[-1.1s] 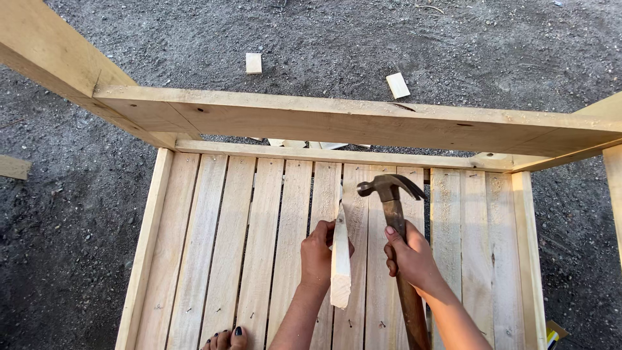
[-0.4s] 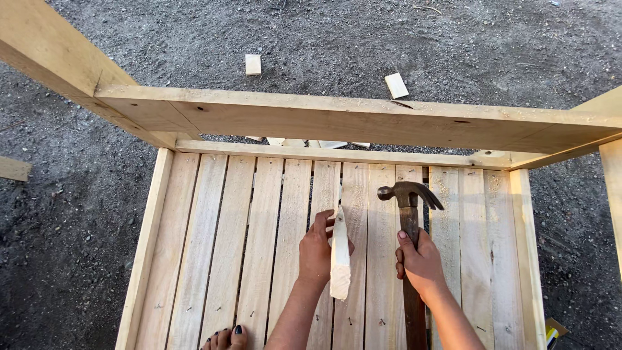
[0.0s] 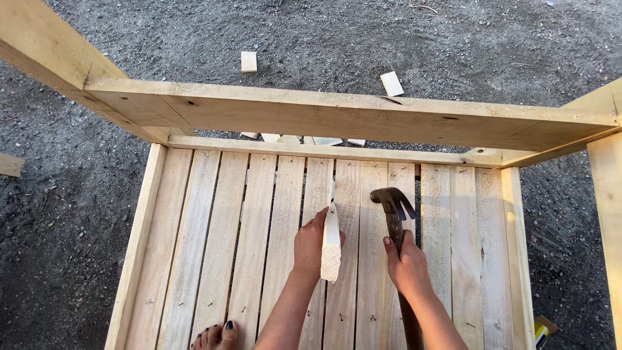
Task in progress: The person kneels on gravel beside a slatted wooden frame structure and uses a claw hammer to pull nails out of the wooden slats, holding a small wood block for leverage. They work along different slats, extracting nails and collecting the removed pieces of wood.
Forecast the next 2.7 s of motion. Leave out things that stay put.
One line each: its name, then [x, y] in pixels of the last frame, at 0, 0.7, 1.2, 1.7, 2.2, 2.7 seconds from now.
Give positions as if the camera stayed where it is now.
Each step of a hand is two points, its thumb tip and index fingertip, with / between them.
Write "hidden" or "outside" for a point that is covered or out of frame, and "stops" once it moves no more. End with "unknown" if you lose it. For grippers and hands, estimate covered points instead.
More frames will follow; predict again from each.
claw hammer with wooden handle: [400, 259] [384, 230] [385, 233] [390, 230] [410, 222] [452, 256]
pale tapered wood piece: [331, 243] [333, 244] [335, 247] [335, 242] [330, 234] [301, 253]
right hand: [386, 236]/[396, 242] [364, 204]/[378, 208] [365, 208]/[379, 214] [371, 200]/[384, 208] [379, 196]/[391, 204] [412, 222]/[425, 232]

